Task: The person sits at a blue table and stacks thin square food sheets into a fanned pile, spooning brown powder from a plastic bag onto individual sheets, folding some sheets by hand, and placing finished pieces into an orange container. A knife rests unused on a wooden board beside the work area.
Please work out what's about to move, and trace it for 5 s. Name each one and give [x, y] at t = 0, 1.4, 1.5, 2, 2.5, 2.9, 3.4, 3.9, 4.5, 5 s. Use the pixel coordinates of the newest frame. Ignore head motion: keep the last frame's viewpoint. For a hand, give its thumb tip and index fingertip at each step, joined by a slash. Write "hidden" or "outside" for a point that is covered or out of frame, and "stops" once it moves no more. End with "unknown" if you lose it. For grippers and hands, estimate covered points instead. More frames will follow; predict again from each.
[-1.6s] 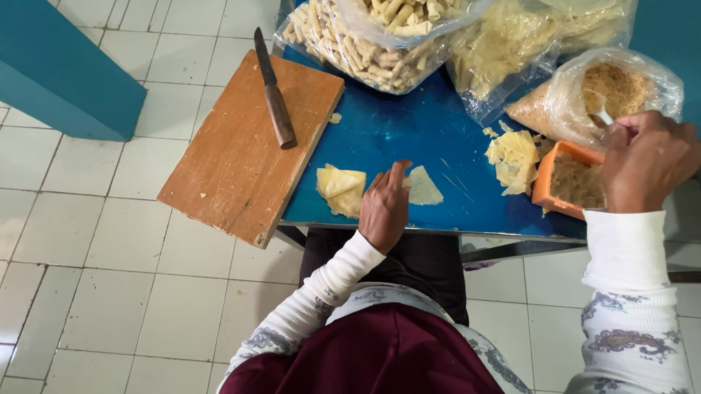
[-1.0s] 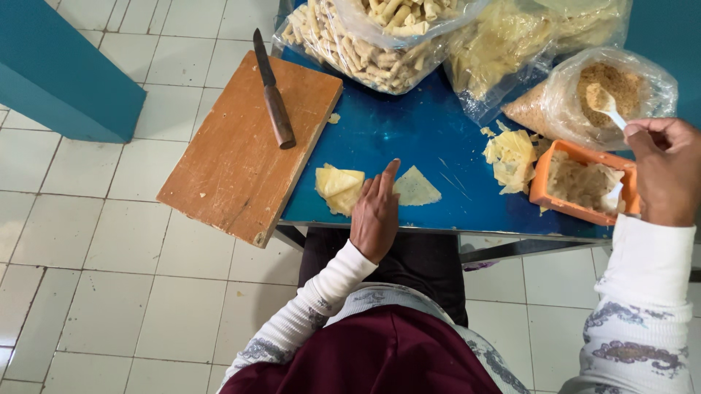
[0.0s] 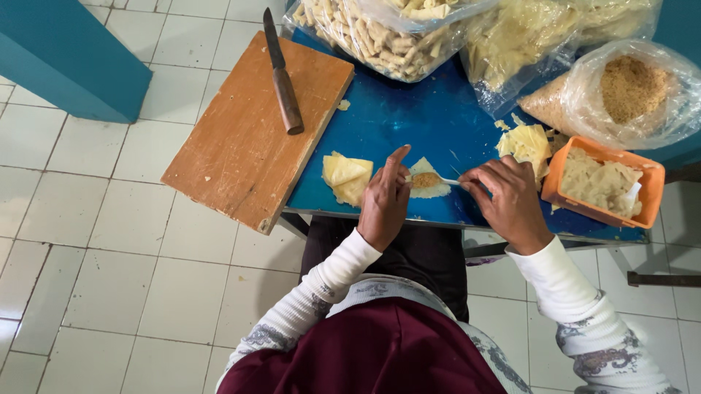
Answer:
white plastic spoon: [442, 181] [627, 130] stops
thin pastry sheet with brown filling: [425, 181] [426, 182] [426, 182] [423, 181] [423, 176] [423, 175] [422, 177] [421, 176] [416, 169] [413, 162]
left hand: [405, 180]/[406, 146] [413, 194]/[415, 173] [413, 195]/[415, 173] [421, 202]/[419, 179] [414, 185]/[415, 181] [412, 181]/[416, 178] [419, 187]/[417, 181] [414, 183]/[414, 177] [407, 182]/[404, 171] [338, 182]/[336, 166]
right hand: [463, 183]/[465, 183] [458, 192]/[463, 181] [448, 195]/[453, 185] [439, 193]/[438, 182] [434, 176]/[436, 175] [430, 184]/[426, 177] [426, 188]/[429, 182] [424, 184]/[426, 177] [438, 179]/[423, 151] [422, 167]/[412, 138]

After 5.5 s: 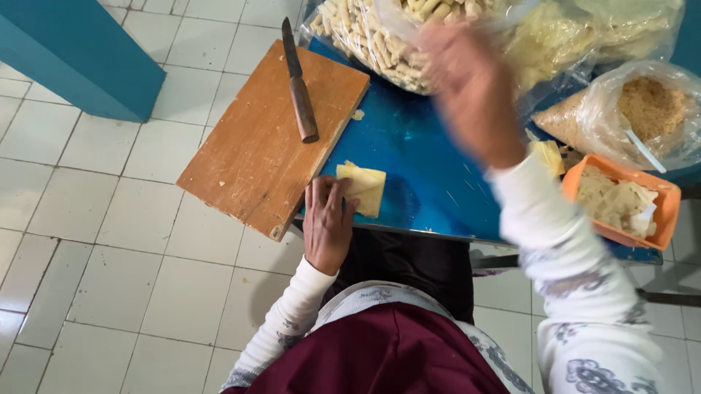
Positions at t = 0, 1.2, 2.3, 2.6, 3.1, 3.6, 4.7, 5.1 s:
stack of yellow pastry sheets: [363, 189] [402, 171] [411, 177] [403, 175] [410, 177] [415, 173] [410, 175] [407, 175]
thin pale pastry sheet: hidden hidden [429, 172] [474, 154] [450, 139] stops
thin pale pastry sheet: hidden hidden hidden hidden hidden hidden [473, 162] [443, 150]
left hand: [354, 202]/[346, 183] [401, 184]/[391, 169] [409, 181]/[406, 172] [392, 177]/[389, 169] [399, 180]/[394, 172] [409, 176]/[409, 174] [396, 172]/[395, 172] [391, 173]/[389, 173]
right hand: [422, 68]/[421, 66] [411, 184]/[416, 173] [436, 175]/[436, 176] [490, 148]/[494, 147] [445, 169]/[444, 159] [428, 177]/[432, 171] [489, 160]/[483, 156] [455, 160]/[449, 152]

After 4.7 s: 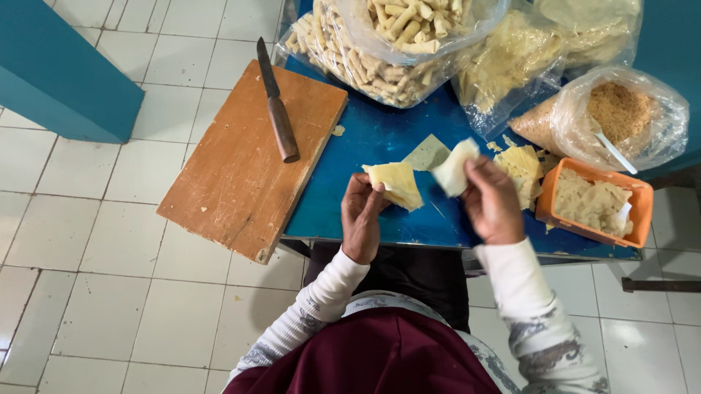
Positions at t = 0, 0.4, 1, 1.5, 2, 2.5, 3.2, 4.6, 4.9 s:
stack of yellow pastry sheets: [395, 184] [393, 184] [395, 181] [395, 191] [392, 189] [378, 186] [365, 188] [366, 178] [361, 184]
thin pale pastry sheet: [456, 167] [426, 157] [431, 157] [431, 157] [431, 157] [431, 157] [431, 157] hidden hidden
thin pale pastry sheet: hidden hidden hidden [420, 179] [435, 159] [432, 171] stops
left hand: [381, 183]/[380, 182] [376, 184]/[374, 183] [389, 188]/[383, 186] [378, 184]/[381, 185] [369, 184]/[371, 185] [359, 177]/[358, 179] [430, 208]/[426, 172] [390, 192]/[387, 177] [343, 190]/[344, 180]
right hand: [471, 164]/[465, 160] [438, 166]/[432, 159] [404, 195]/[412, 180] [441, 175]/[433, 174] [457, 155]/[453, 151] [436, 189]/[431, 180] [435, 164]/[437, 159] [472, 172]/[459, 157] [359, 208]/[370, 173]

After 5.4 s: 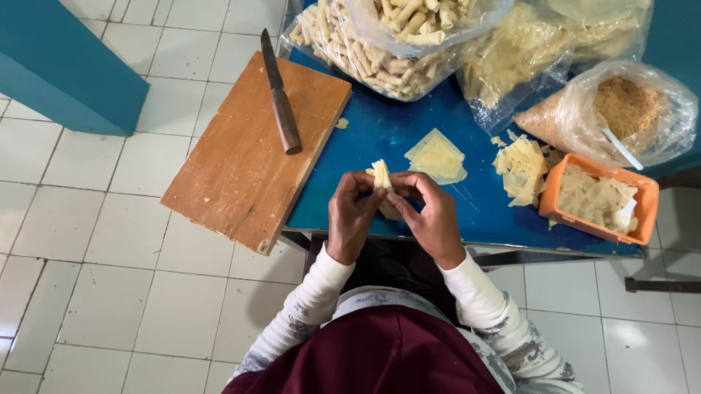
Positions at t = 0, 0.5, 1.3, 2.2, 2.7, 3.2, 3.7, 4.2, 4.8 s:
stack of yellow pastry sheets: [381, 182] [393, 196] [398, 196] [392, 200] [378, 193] [388, 190] [396, 197] [379, 193] [402, 189]
thin pale pastry sheet: hidden hidden hidden [425, 190] [432, 167] [435, 172] hidden hidden hidden
thin pale pastry sheet: hidden hidden hidden hidden hidden hidden [431, 181] [434, 174] [440, 169]
left hand: [384, 189]/[374, 182] [386, 192]/[377, 188] [399, 195]/[387, 190] [391, 197]/[378, 188] [373, 194]/[360, 175] [371, 192]/[367, 181] [380, 196]/[375, 189] [362, 192]/[356, 187] [386, 191]/[384, 188]
right hand: [387, 193]/[392, 179] [412, 188]/[407, 192] [415, 196]/[410, 200] [444, 191]/[439, 186] [448, 172]/[448, 168] [426, 195]/[427, 181] [440, 182]/[438, 179] [441, 186]/[440, 182] [402, 206]/[415, 190]

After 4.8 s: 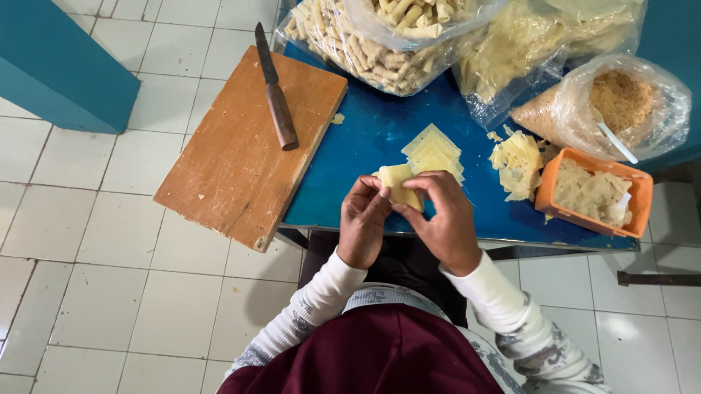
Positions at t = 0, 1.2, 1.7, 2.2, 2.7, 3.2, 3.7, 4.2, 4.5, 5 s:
stack of yellow pastry sheets: [399, 185] [395, 188] [373, 184] [392, 186] [401, 190] [389, 191] [374, 185] [397, 187] [396, 193] [379, 189]
thin pale pastry sheet: hidden hidden hidden hidden hidden [448, 185] [431, 188] [435, 184] stops
left hand: [383, 187]/[380, 185] [372, 186]/[375, 185] [350, 185]/[353, 184] [374, 187]/[375, 187] [400, 194]/[392, 189] [379, 189]/[370, 187] [364, 186]/[355, 183] [388, 192]/[384, 192] [385, 190]/[384, 192] [359, 184]/[361, 184]
right hand: [399, 202]/[411, 185] [454, 178]/[453, 175] [433, 190]/[435, 186] [417, 200]/[422, 188] [414, 194]/[413, 194] [473, 181]/[472, 177] [431, 210]/[429, 203] [398, 205]/[412, 189] [416, 191]/[412, 189] [480, 176]/[477, 173]

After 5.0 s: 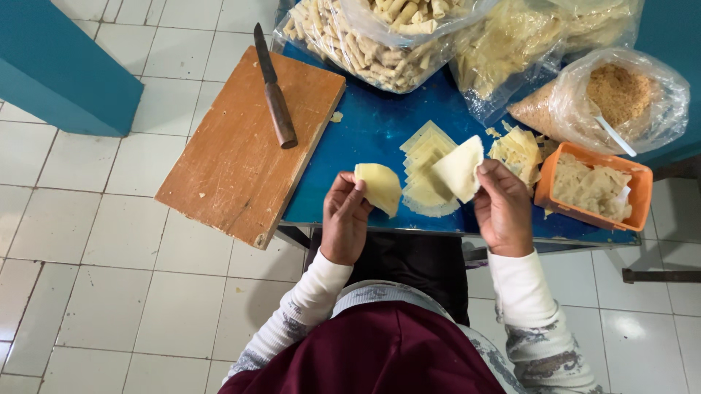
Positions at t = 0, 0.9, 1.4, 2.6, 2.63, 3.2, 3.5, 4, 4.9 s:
stack of yellow pastry sheets: [379, 187] [408, 194] [406, 195] [372, 186] [370, 185] [376, 184] [399, 187] [383, 186] [384, 182]
thin pale pastry sheet: [461, 169] hidden hidden [430, 194] [430, 194] hidden hidden hidden hidden
thin pale pastry sheet: hidden hidden hidden [464, 168] [460, 166] [431, 200] [431, 200] [432, 199] hidden
thin pale pastry sheet: hidden hidden hidden hidden hidden hidden hidden [473, 173] [432, 208]
left hand: [359, 182]/[361, 182] [416, 199]/[401, 190] [414, 198]/[400, 189] [360, 185]/[353, 184] [358, 184]/[351, 182] [367, 184]/[360, 184] [392, 190]/[389, 188] [369, 185]/[368, 187] [368, 179]/[368, 181]
right hand: [480, 173]/[478, 170] [425, 193]/[424, 190] [423, 199]/[421, 193] [471, 178]/[469, 176] [465, 182]/[463, 179] [434, 221]/[426, 210] [404, 210]/[417, 188] [475, 173]/[472, 169] [465, 203]/[456, 192]

